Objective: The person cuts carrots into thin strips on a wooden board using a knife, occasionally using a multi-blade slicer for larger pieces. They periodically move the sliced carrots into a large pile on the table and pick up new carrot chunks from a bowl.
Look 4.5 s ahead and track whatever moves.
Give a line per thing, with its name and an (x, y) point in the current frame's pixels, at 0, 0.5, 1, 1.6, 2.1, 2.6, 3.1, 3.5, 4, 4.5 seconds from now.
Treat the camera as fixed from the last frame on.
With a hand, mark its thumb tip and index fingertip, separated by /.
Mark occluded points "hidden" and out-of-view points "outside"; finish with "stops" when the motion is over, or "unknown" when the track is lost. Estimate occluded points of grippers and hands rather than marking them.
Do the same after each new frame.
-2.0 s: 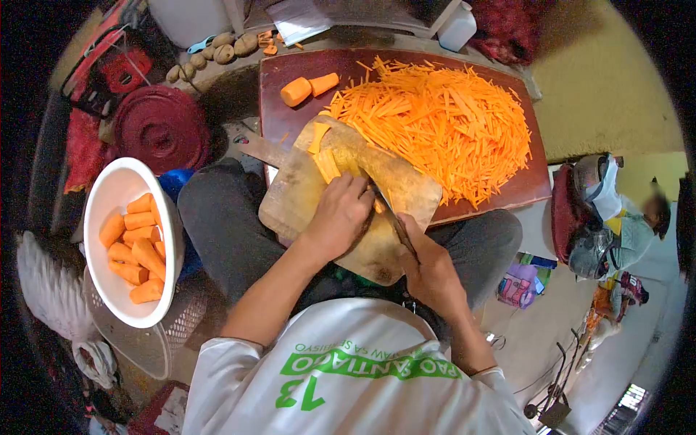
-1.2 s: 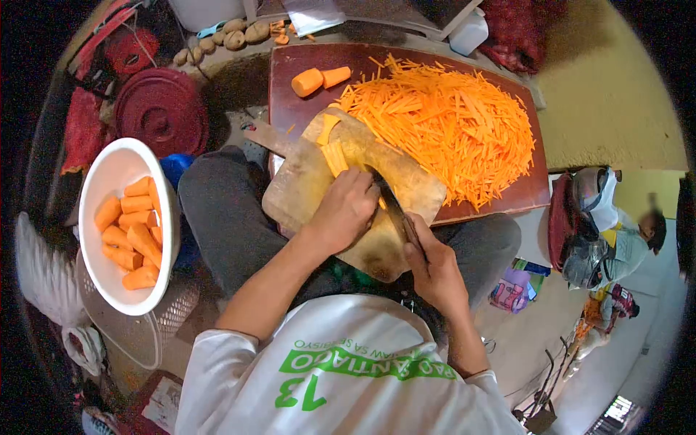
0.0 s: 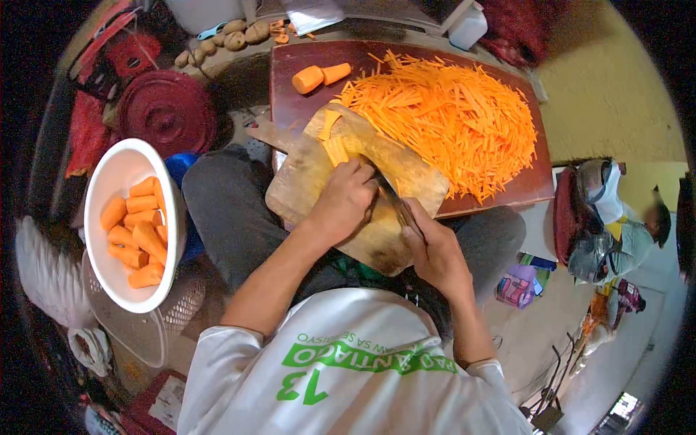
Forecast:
kitchen knife: (395, 201) (391, 216) (447, 149) (450, 168) (434, 178) (416, 202) (419, 208) (414, 210) (410, 197) (404, 193)
stack of carrot slices: (338, 150) (338, 150) (338, 150) (338, 150) (365, 164) (373, 161) (431, 187) (428, 175) stops
left hand: (368, 201)/(372, 189) (356, 167)/(359, 160) (362, 178)/(368, 168) (425, 138)/(437, 101) (351, 150)/(353, 116) (336, 168)/(343, 139) (390, 199)/(391, 183) (382, 199)/(391, 184) stops
right hand: (410, 230)/(406, 203) (412, 253)/(410, 224) (459, 178)/(461, 147) (444, 204)/(432, 175) (443, 213)/(449, 179) (423, 238)/(431, 208) (427, 245)/(435, 213) (423, 258)/(430, 224) (417, 242)/(424, 208) (413, 233)/(418, 207)

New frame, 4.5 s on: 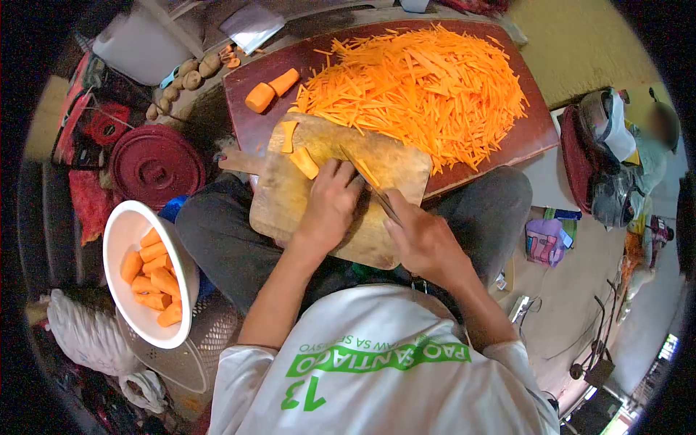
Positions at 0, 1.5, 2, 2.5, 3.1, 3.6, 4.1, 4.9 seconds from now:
kitchen knife: (372, 186) (376, 190) (372, 186) (359, 174) (371, 188) (362, 184) (358, 180) (381, 187)
left hand: (356, 194)/(364, 175) (353, 195)/(359, 177) (351, 193)/(355, 177) (350, 195)/(354, 178) (350, 194)/(354, 172) (347, 197)/(354, 173) (344, 197)/(352, 174) (342, 196)/(348, 180)
right hand: (391, 226)/(391, 196) (393, 224)/(389, 196) (391, 218)/(387, 196) (377, 204)/(374, 178) (390, 221)/(386, 190) (378, 213)/(377, 184) (379, 211)/(373, 186) (402, 221)/(400, 191)

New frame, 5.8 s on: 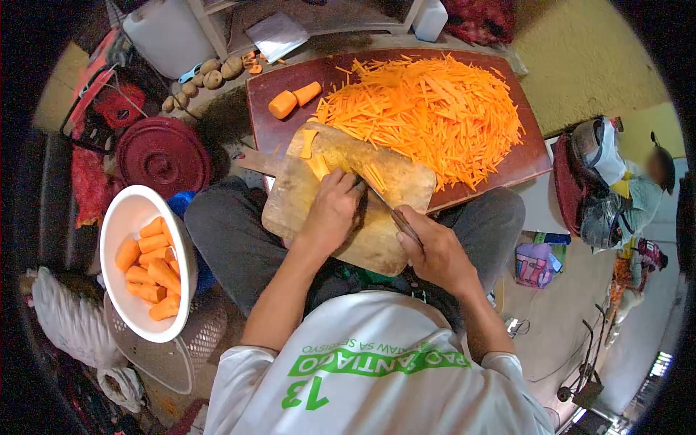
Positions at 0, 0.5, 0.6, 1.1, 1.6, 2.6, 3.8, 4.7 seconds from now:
kitchen knife: (385, 203) (403, 198) (403, 197) (390, 192) (403, 197) (436, 153) (382, 190) (377, 188)
stack of carrot slices: (374, 177) (377, 180) (377, 181) (380, 181) (383, 189) hidden hidden hidden
flat carrot slice: (318, 166) (318, 166) (318, 166) (318, 166) (318, 166) (323, 176) (367, 191) (373, 187)
left hand: (354, 203)/(359, 188) (361, 200)/(367, 179) (361, 201)/(367, 180) (362, 205)/(371, 179) (359, 206)/(370, 177) (326, 185)/(325, 161) (368, 208)/(378, 189) (366, 205)/(373, 190)
right hand: (403, 236)/(401, 210) (417, 231)/(417, 204) (418, 231)/(419, 205) (407, 224)/(404, 197) (420, 231)/(419, 205) (446, 189)/(448, 162) (399, 231)/(399, 197) (397, 227)/(398, 194)

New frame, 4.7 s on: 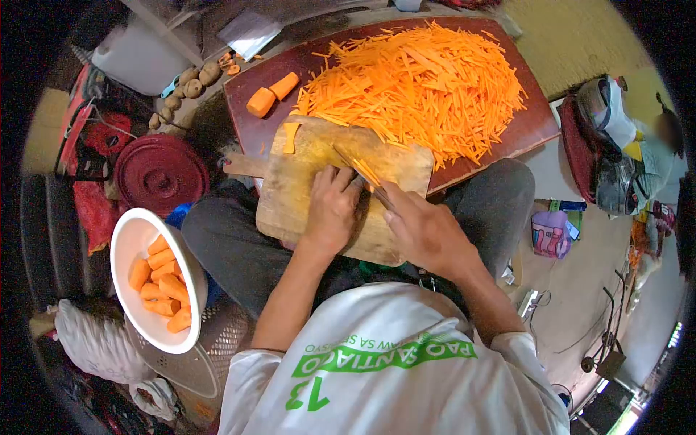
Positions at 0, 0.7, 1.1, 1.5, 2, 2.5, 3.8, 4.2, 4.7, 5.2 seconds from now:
kitchen knife: (364, 178) (359, 172) (357, 170) (356, 171) (362, 175) (381, 172) (399, 174) (407, 175) (398, 190) (386, 176)
small thin carrot slice: (290, 137) (290, 137) (290, 137) (290, 137) (290, 137) (290, 137) (369, 164) (378, 171) (380, 176) (371, 175)
left hand: (358, 195)/(364, 179) (357, 200)/(363, 177) (356, 205)/(360, 178) (354, 206)/(357, 181) (354, 205)/(356, 181) (344, 199)/(347, 177) (384, 192)/(380, 175) (373, 187)/(373, 171) (369, 189)/(375, 170) (365, 194)/(371, 170)
right hand: (391, 217)/(388, 182) (385, 207)/(380, 178) (386, 204)/(379, 176) (382, 206)/(378, 175) (385, 206)/(381, 178) (399, 204)/(395, 178) (422, 205)/(418, 178) (420, 202)/(419, 174) (421, 228)/(418, 193) (409, 210)/(405, 183)

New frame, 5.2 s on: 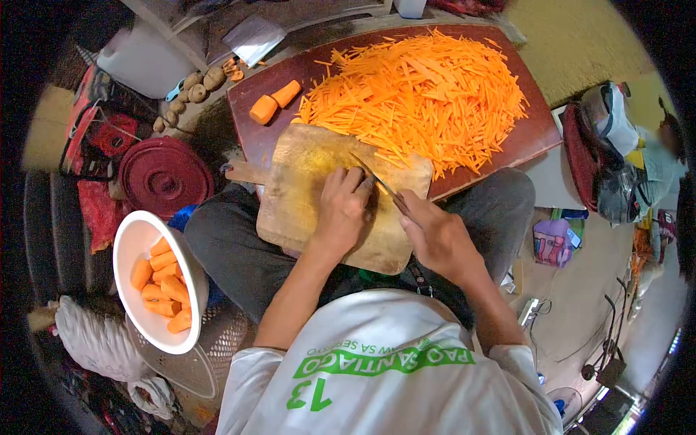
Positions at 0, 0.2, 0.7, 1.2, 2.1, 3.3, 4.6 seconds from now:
kitchen knife: (384, 186) (383, 179) (381, 186) (373, 182) (377, 186) (396, 161) (402, 192)
small thin carrot slice: (370, 184) (370, 185) (364, 184) (361, 181) (356, 179) (359, 157) (375, 166)
left hand: (364, 203)/(370, 179) (363, 200)/(370, 177) (357, 198)/(363, 184) (357, 201)/(361, 184) (346, 205)/(349, 185) (370, 178)/(362, 147) (372, 172)/(368, 132)
right hand: (406, 219)/(403, 193) (407, 212)/(405, 183) (399, 217)/(397, 185) (396, 209)/(390, 183) (398, 216)/(396, 186) (418, 189)/(417, 162) (407, 228)/(389, 205)

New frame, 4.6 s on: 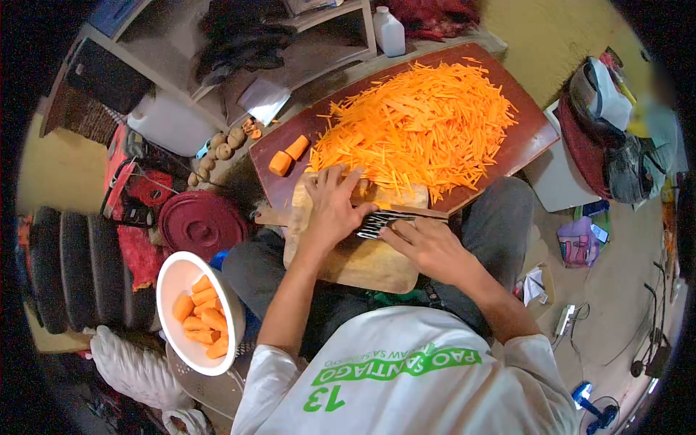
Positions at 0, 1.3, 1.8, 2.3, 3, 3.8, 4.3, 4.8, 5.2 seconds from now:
kitchen knife: (397, 217) (374, 213) (381, 206) (377, 209) (379, 216) (367, 205) (355, 190) (370, 215) (374, 214)
thick carrot chunk: (280, 163) (278, 161) (309, 184) (347, 211) (345, 214) (346, 213) (347, 210) (342, 213) (342, 213)
left hand: (372, 205)/(362, 171) (283, 168)/(271, 144) (312, 194)/(305, 165) (358, 224)/(344, 198) (349, 232)/(351, 206) (352, 240)/(355, 208) (350, 226)/(348, 208) (348, 239)/(351, 211) (349, 244)/(351, 209)
right hand: (406, 248)/(387, 230) (400, 240)/(398, 215) (404, 231)/(403, 209) (402, 236)/(400, 213) (409, 245)/(399, 214) (388, 229)/(379, 204) (379, 212)/(368, 187) (401, 249)/(391, 217) (401, 246)/(391, 216)

